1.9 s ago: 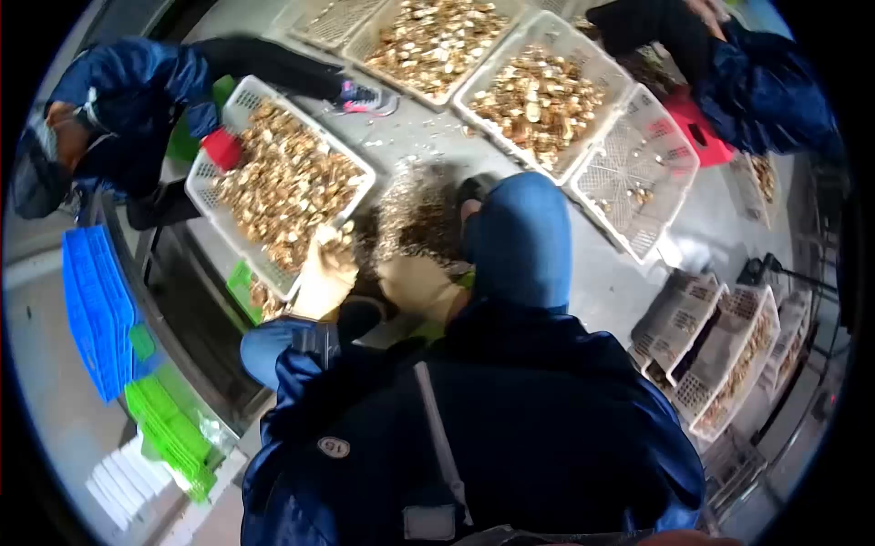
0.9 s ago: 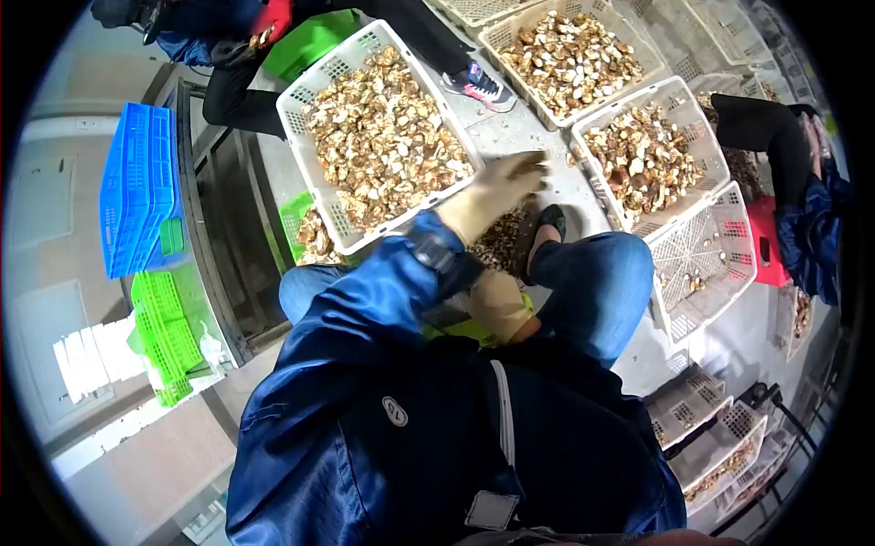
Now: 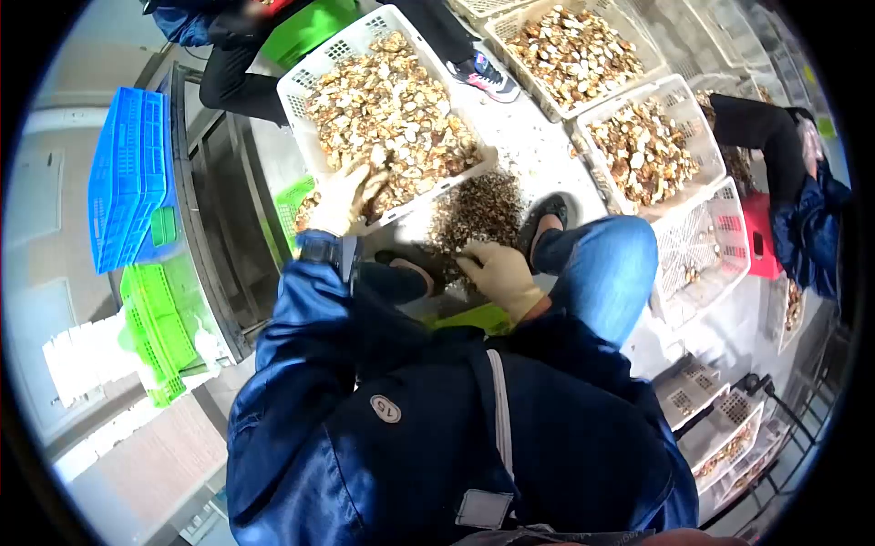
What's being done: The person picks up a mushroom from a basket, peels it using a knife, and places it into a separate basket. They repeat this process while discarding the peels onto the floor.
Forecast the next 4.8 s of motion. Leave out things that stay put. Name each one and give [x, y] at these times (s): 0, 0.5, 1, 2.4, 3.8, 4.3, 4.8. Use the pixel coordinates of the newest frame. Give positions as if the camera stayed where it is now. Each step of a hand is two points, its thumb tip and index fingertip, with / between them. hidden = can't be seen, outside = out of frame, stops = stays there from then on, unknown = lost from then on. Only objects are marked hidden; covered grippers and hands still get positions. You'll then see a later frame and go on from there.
small paring knife: [458, 254] [464, 263] [466, 269] [466, 252] [478, 249] hidden hidden
handful of brown mushrooms: [369, 184] [430, 261] [441, 267] [441, 255] [440, 241] hidden hidden
left hand: [368, 170]/[373, 159] [444, 276]/[432, 244] [454, 281]/[444, 250] [449, 268]/[440, 229] [435, 246]/[442, 222] [526, 152]/[539, 143] [407, 205]/[410, 190]
right hand: [461, 260]/[467, 253] [480, 266]/[473, 254] [485, 271]/[480, 276] [476, 264]/[471, 260] [489, 258]/[485, 256] [481, 254]/[481, 249] [475, 260]/[476, 256]

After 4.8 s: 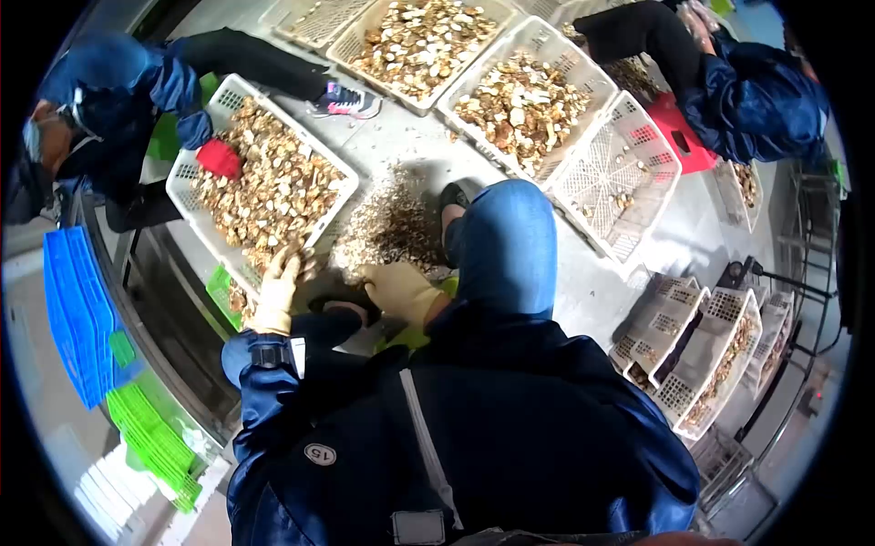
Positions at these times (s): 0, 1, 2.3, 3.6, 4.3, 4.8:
handful of brown mushrooms: hidden [298, 195] [330, 309] [332, 302] stops
left hand: [295, 257]/[295, 241] [299, 204]/[301, 190] [339, 314]/[329, 298] [341, 309]/[323, 277] [350, 308]/[328, 277] [335, 304]/[322, 287]
right hand: [366, 285]/[368, 279] [356, 287]/[362, 280] [359, 300]/[355, 297] [354, 299]/[355, 290] [358, 285]/[356, 282] [357, 294]/[356, 288]

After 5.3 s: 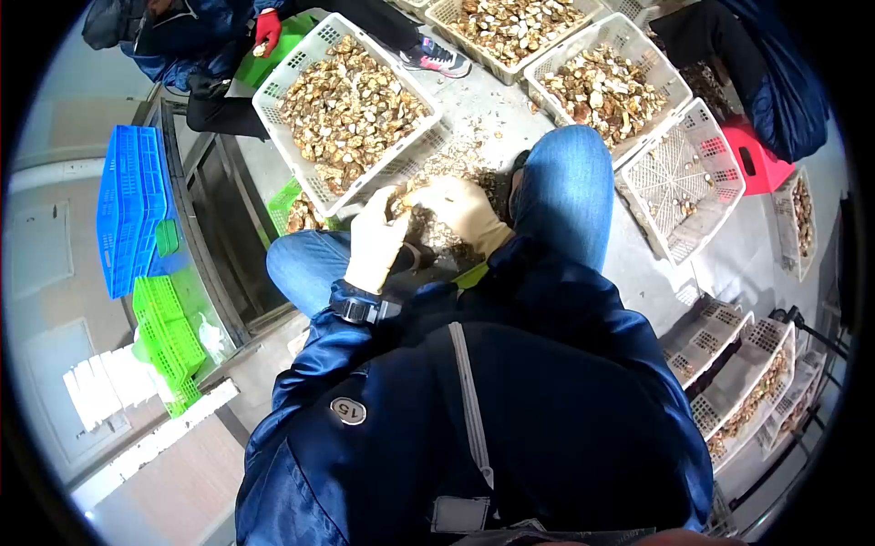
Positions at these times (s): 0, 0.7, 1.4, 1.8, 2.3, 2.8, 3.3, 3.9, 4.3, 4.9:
small paring knife: [406, 197] [419, 188] [419, 193] [421, 192] [427, 191] [434, 185] [420, 191] [431, 191] hidden hidden
handful of brown mushrooms: [398, 206] [395, 202] [398, 202] [397, 205] [396, 200] [410, 204] [410, 204] [408, 202] [438, 165] [526, 115]
left hand: [402, 214]/[399, 191] [406, 207]/[397, 188] [402, 214]/[398, 187] [395, 216]/[387, 190] [400, 213]/[394, 184] [397, 197]/[405, 184] [401, 197]/[400, 184] [391, 191]/[405, 185] [414, 159]/[428, 148] [511, 101]/[523, 106]
right hand: [425, 192]/[428, 199] [425, 188]/[426, 193] [424, 191]/[421, 195] [422, 197]/[421, 202] [427, 200]/[432, 201] [439, 188]/[441, 192] [423, 196]/[426, 195] [439, 190]/[435, 194] [455, 211]/[462, 209] [454, 225]/[460, 225]

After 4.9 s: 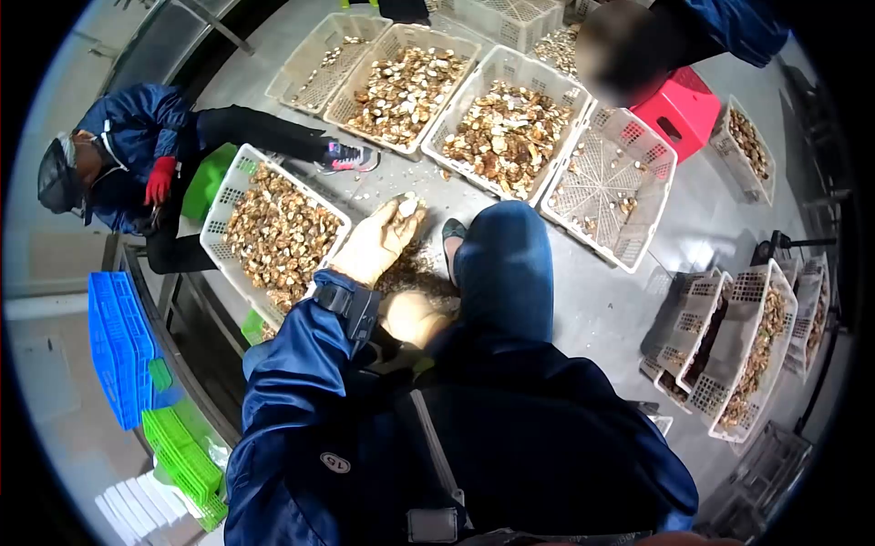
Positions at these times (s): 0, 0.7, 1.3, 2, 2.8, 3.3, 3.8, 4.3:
small paring knife: hidden hidden hidden hidden hidden hidden [364, 287] [348, 307]
handful of brown mushrooms: hidden hidden hidden hidden [298, 242] [290, 282] [319, 301] [330, 309]
left hand: [390, 201]/[404, 200] [378, 142]/[382, 137] [267, 288]/[271, 280] [270, 264]/[267, 259] [299, 238]/[297, 234] [267, 270]/[283, 270] [332, 311]/[323, 280] [335, 312]/[335, 294]
right hand: [387, 321]/[392, 319] [373, 329]/[370, 319] [362, 320]/[370, 321] [368, 317]/[371, 308] [363, 321]/[364, 314] [364, 310]/[365, 304] [357, 296]/[357, 286] [347, 315]/[349, 303]

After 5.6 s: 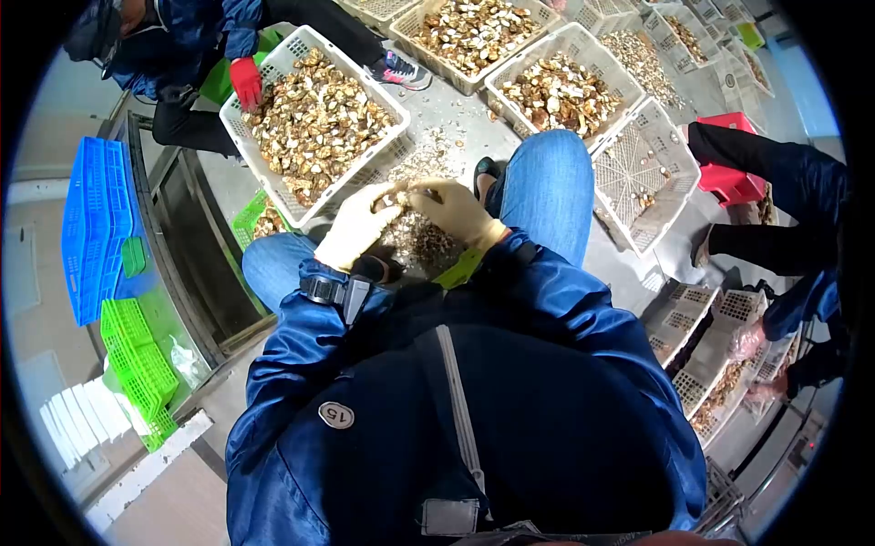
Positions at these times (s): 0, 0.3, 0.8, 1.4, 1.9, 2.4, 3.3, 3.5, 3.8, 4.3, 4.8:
left hand: [397, 208]/[397, 183] [395, 205]/[397, 182] [392, 207]/[381, 180] [392, 208]/[389, 175] [388, 203]/[383, 170] [391, 206]/[383, 170] [397, 206]/[387, 176] [391, 203]/[380, 175] [395, 202]/[386, 171] [393, 204]/[385, 174] [381, 192]/[383, 174]

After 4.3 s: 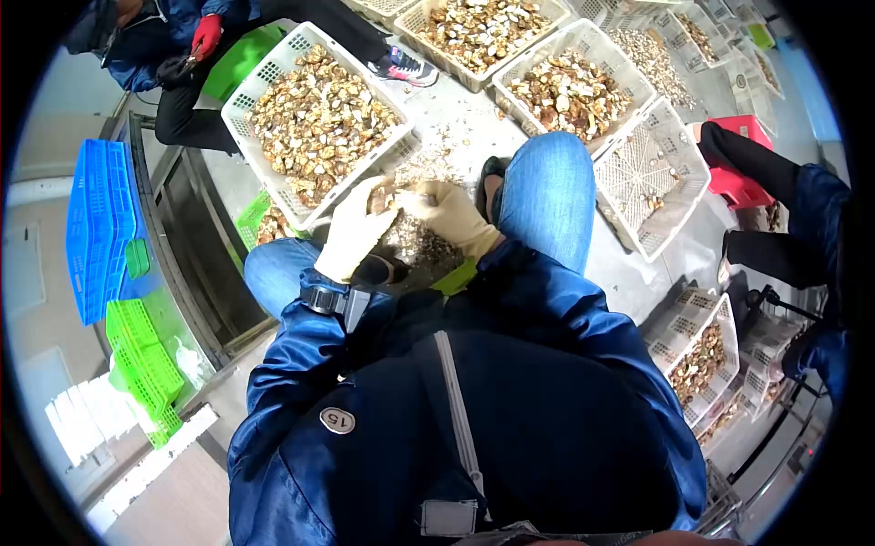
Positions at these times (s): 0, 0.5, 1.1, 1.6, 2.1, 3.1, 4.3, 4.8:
small paring knife: [405, 192] [406, 196] [410, 197] [410, 193] [411, 190] hidden hidden [387, 195]
handful of brown mushrooms: hidden hidden hidden hidden hidden hidden [359, 133] [368, 201]
left hand: [396, 211]/[388, 180] [384, 199]/[386, 180] [365, 190]/[379, 185] [375, 190]/[386, 179] [391, 201]/[392, 184] [461, 103]/[465, 97] [367, 139]/[361, 133] [357, 191]/[364, 178]
right hand: [409, 200]/[418, 210] [411, 195]/[421, 211] [417, 201]/[419, 197] [409, 198]/[411, 195] [410, 199]/[409, 195] [420, 219]/[423, 221] [403, 221]/[405, 205] [393, 201]/[391, 197]

